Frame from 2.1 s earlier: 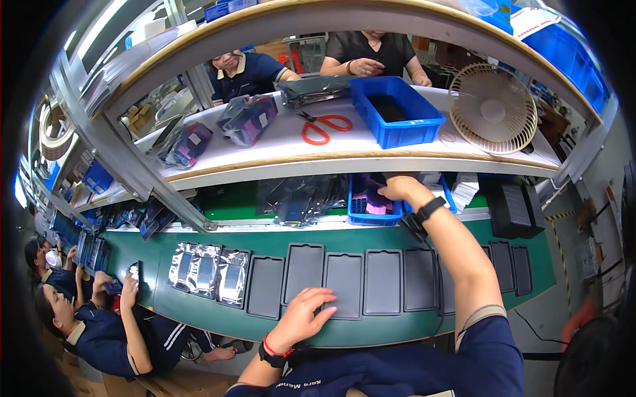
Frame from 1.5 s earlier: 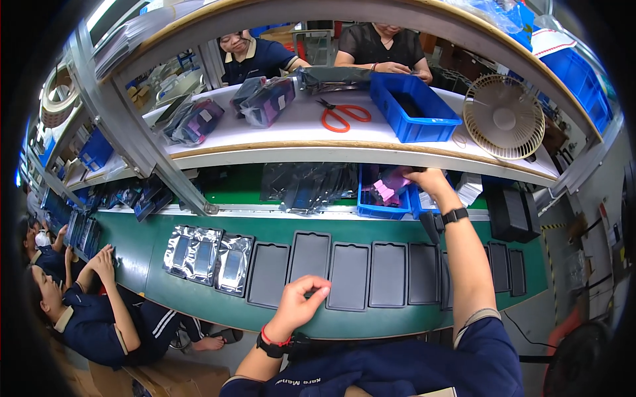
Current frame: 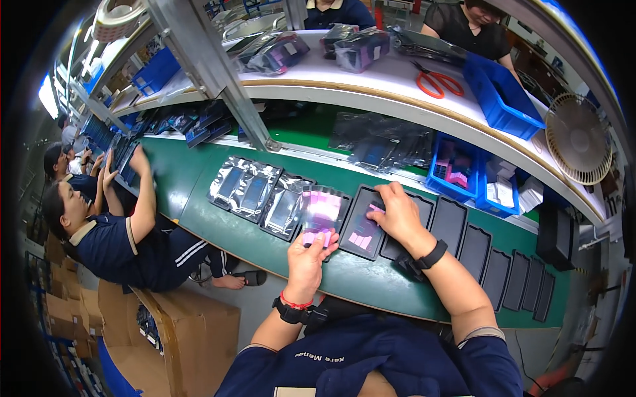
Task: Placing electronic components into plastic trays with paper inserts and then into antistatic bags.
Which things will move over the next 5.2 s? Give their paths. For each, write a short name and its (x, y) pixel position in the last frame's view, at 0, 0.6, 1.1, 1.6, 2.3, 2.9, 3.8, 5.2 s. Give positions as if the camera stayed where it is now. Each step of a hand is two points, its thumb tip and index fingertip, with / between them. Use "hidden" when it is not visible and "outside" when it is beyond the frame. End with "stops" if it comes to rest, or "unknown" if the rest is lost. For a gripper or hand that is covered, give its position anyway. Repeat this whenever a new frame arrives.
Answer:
black plastic tray: (496, 278) (496, 278) (496, 278) (496, 278) (496, 278) (496, 278) (496, 278) (491, 290)
pink-tabbed film sheet: (320, 216) (375, 212) (419, 213) (470, 261) stops
left hand: (323, 234)/(326, 229) (373, 229)/(373, 224) (409, 232)/(413, 230) (427, 289)/(434, 268) (428, 213)/(425, 205) (435, 207)/(434, 201) (487, 256)/(489, 249) (479, 248)/(480, 247)
right hand: (374, 214)/(379, 193) (413, 219)/(423, 201) (452, 224)/(465, 214) (470, 260)/(481, 261) (437, 130)/(445, 119) (484, 149)/(484, 142) (503, 264)/(512, 260) (481, 298)/(496, 276)

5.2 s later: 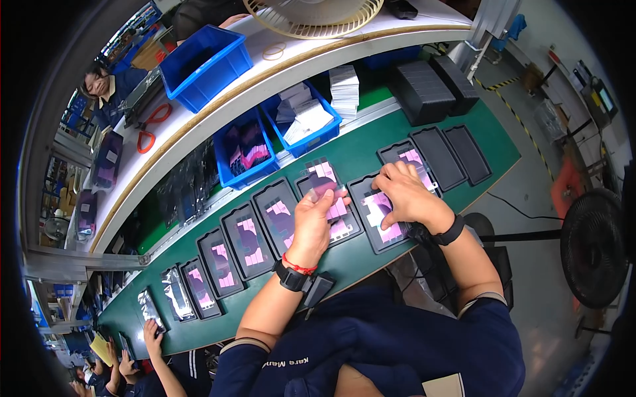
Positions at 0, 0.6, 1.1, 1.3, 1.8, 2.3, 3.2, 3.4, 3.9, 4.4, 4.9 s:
black plastic tray: (382, 213) (340, 217) stops
pink-tabbed film sheet: (383, 216) (341, 222) stops
pink-tabbed film sheet: hidden (406, 180) (420, 160) stops
pink-tabbed film sheet: (327, 194) (321, 194) (396, 193) (471, 149) (446, 164) stops
white paper card: hidden hidden hidden hidden hidden hidden (224, 242) (211, 263) (187, 321) (191, 304) (195, 292)
left hand: (329, 190)/(333, 186) (326, 193)/(330, 187) (399, 197)/(395, 186) (420, 255)/(420, 203) (377, 252)/(381, 213) (300, 251)/(274, 217) (222, 246)/(230, 225) (211, 265)/(214, 248) (188, 318)/(183, 310) (193, 303)/(192, 294) (202, 290)/(195, 281)
right hand: (387, 222)/(381, 192) (409, 186)/(408, 153) (406, 177)/(407, 172) (469, 146)/(472, 147) (446, 162)/(457, 145) (313, 128)/(321, 115) (241, 251)/(232, 232) (216, 255)/(221, 249) (181, 288)/(185, 275) (198, 274)/(202, 271) (209, 274)/(214, 270)

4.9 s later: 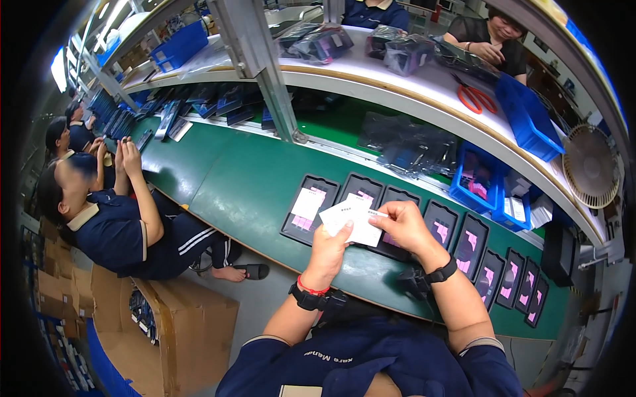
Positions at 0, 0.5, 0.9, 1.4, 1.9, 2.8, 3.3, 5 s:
white paper card: (367, 227) (383, 226) (397, 225) stops
white paper card: hidden (401, 232) (436, 241) stops
white paper card: hidden hidden hidden (439, 256) (436, 251) (431, 242) stops
white paper card: hidden hidden hidden hidden hidden (492, 276) (488, 263) (488, 263)
white paper card: hidden hidden hidden hidden hidden hidden (525, 285) (513, 267)
white paper card: (340, 218) (376, 223) (417, 233) (441, 235) (463, 243) (492, 261) (500, 272) (524, 295)
left hand: (352, 225)/(351, 211) (384, 230)/(383, 216) (426, 244)/(426, 229) (445, 247)/(446, 238) (461, 247)/(462, 241) (492, 267)/(492, 263) (496, 277)/(496, 275) (373, 153)/(398, 135)
right hand: (371, 220)/(377, 222) (409, 229)/(414, 233) (435, 243)/(440, 244) (464, 252)/(459, 248) (477, 264)/(480, 257) (514, 273)/(524, 270) (530, 283)/(535, 282) (400, 180)/(394, 148)

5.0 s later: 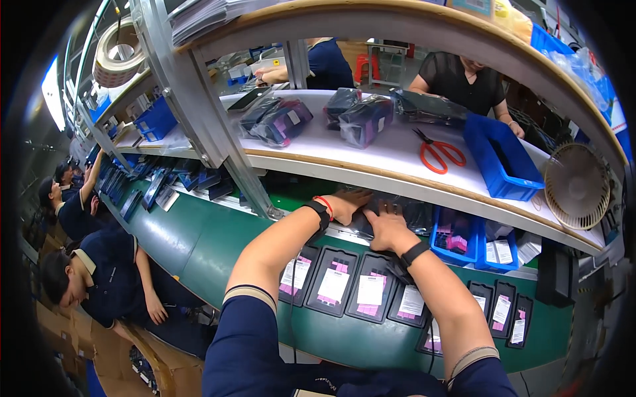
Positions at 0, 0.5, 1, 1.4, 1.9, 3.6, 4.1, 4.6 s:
black plastic tray: (372, 288) (372, 288) (372, 288) (372, 288) (372, 288) (372, 288) (372, 288) (325, 291)
black plastic tray: (445, 298) (445, 298) (445, 298) (445, 298) (445, 298) (445, 298) (445, 298) (408, 296)
screen in silver antistatic bag: hidden hidden (344, 198) (250, 250) (247, 276) (253, 278) stops
screen in silver antistatic bag: (366, 220) (364, 226) (342, 254) (281, 274) (287, 266) (296, 289) stops
screen in silver antistatic bag: hidden hidden hidden hidden hidden (354, 217) (324, 273) (325, 288)
screen in silver antistatic bag: hidden hidden hidden hidden hidden (371, 217) (414, 269) (408, 292)
left hand: (346, 217)/(370, 195) (342, 215)/(366, 192) (346, 207)/(362, 194) (252, 258)/(266, 239) (261, 306)/(253, 279) (352, 217)/(357, 209) (322, 297)/(332, 281) (328, 330)/(327, 300)
right hand: (374, 241)/(366, 210) (383, 228)/(373, 216) (389, 237)/(386, 228) (321, 269)/(302, 259) (281, 304)/(283, 265) (369, 221)/(380, 209) (422, 289)/(406, 280) (400, 337)/(394, 302)

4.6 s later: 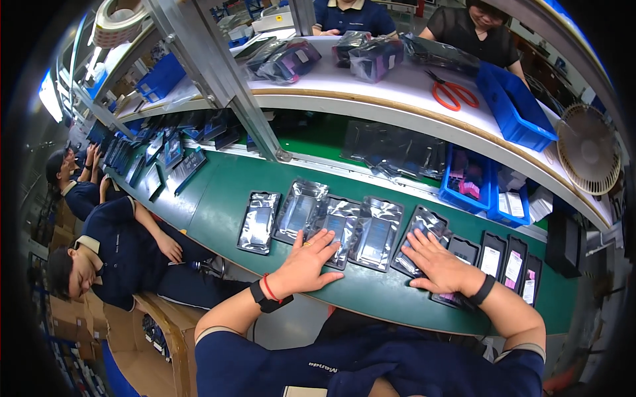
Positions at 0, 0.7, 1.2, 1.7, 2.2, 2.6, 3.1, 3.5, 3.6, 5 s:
black plastic tray: (258, 222) (200, 207) (202, 204) (202, 204) (202, 204) hidden hidden hidden hidden hidden
black plastic tray: (300, 213) (227, 199) stops
black plastic tray: (336, 234) (246, 217) stops
black plastic tray: (377, 235) (276, 218) (284, 216) stops
black plastic tray: (419, 243) (324, 221) stops
black plastic tray: (456, 271) (456, 271) (409, 260) (374, 222) (363, 222) stops
black plastic tray: (490, 258) (490, 258) (490, 258) (437, 263) (398, 265) stops
black plastic tray: (513, 265) (513, 265) (513, 265) (471, 258) (442, 255) stops
black plastic tray: (530, 282) (530, 282) (531, 276) (500, 260) (477, 251) stops
pink-tabbed film sheet: (447, 284) (447, 284) (387, 264) (368, 227) (360, 230) (360, 230) hidden hidden hidden hidden
pink-tabbed film sheet: (485, 264) (485, 264) (485, 264) (438, 268) (395, 271) (395, 271) (395, 271) (395, 271) hidden hidden
pink-tabbed film sheet: (512, 270) (512, 270) (512, 270) (472, 264) (440, 260) stops
white paper card: hidden hidden (394, 259) (369, 221) (362, 222) (362, 222) hidden hidden hidden hidden
white paper card: (490, 261) (490, 261) (490, 261) (439, 260) (397, 261) (397, 261) (397, 261) (397, 261) hidden hidden
white paper card: (513, 266) (513, 266) (513, 266) (474, 262) (459, 260) (441, 258) stops
screen in silver antistatic bag: (258, 222) (201, 207) (202, 203) (202, 203) (202, 203) hidden hidden hidden hidden hidden
screen in silver antistatic bag: (301, 210) (230, 195) (228, 200) stops
screen in silver antistatic bag: (336, 231) (245, 217) stops
screen in silver antistatic bag: (377, 234) (274, 218) (284, 216) stops
screen in silver antistatic bag: (420, 239) (324, 220) stops
screen in silver antistatic bag: hidden hidden hidden hidden hidden (334, 142) (366, 218) (364, 219) (360, 222) (360, 222)
screen in silver antistatic bag: hidden hidden hidden hidden hidden hidden (357, 150) (402, 246) (404, 264) (391, 260)
left hand: (339, 277)/(338, 245) (241, 228)/(225, 204) (364, 296)/(385, 267) (365, 259)/(369, 228) (335, 161)/(350, 132) (323, 140)/(333, 128) (357, 257)/(365, 226) (366, 254)/(363, 221) (356, 207)/(359, 183) (364, 218)/(376, 198)
right hand: (411, 285)/(406, 248) (318, 269)/(304, 230) (515, 270)/(539, 267) (476, 272)/(509, 255) (404, 209)/(415, 170) (346, 165)/(352, 136) (350, 144)/(348, 137) (408, 267)/(406, 248) (403, 294)/(401, 276) (408, 155)/(398, 140)

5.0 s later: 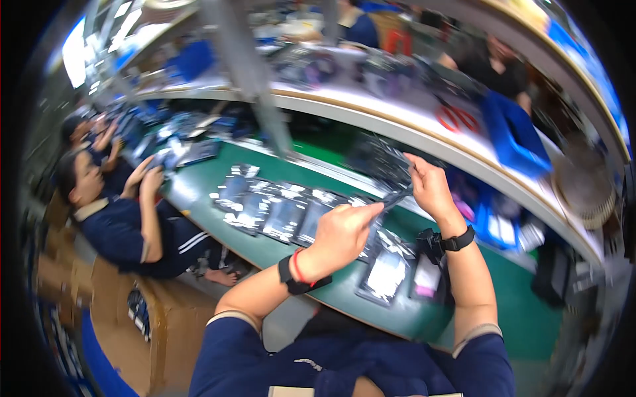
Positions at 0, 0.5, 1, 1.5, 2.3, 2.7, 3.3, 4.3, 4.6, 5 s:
black plastic tray: (386, 272) (386, 272) (393, 272) (363, 243) (278, 204) stops
black plastic tray: (427, 274) (427, 274) (427, 274) (396, 257) (301, 215) stops
black plastic tray: (467, 273) (467, 273) (466, 275) (432, 262) (344, 226) stops
screen in silver antistatic bag: (386, 270) (386, 270) (392, 268) (364, 242) (278, 204) stops
screen in silver antistatic bag: (393, 199) (434, 265) (431, 267) (398, 256) (301, 215) stops
screen in silver antistatic bag: (402, 176) (463, 272) (465, 271) (433, 260) (341, 224) stops
small stack of black trays: hidden hidden hidden hidden hidden (535, 273) (520, 282) (439, 275) stops
left hand: (367, 224)/(380, 208) (437, 306)/(443, 276) (389, 318)/(415, 280) (346, 257)/(340, 227) (348, 251)/(347, 232) (506, 296)/(503, 288) (523, 291)/(517, 293) (447, 279)/(438, 281) (441, 281)/(436, 280) (428, 268)/(421, 268)
right hand: (415, 175)/(408, 160) (453, 306)/(462, 283) (445, 309)/(454, 280) (415, 300)/(420, 268) (538, 256)/(545, 256) (543, 283)/(550, 279) (550, 291)/(553, 286) (504, 292)/(505, 298) (447, 277)/(450, 280) (453, 273)/(452, 278)

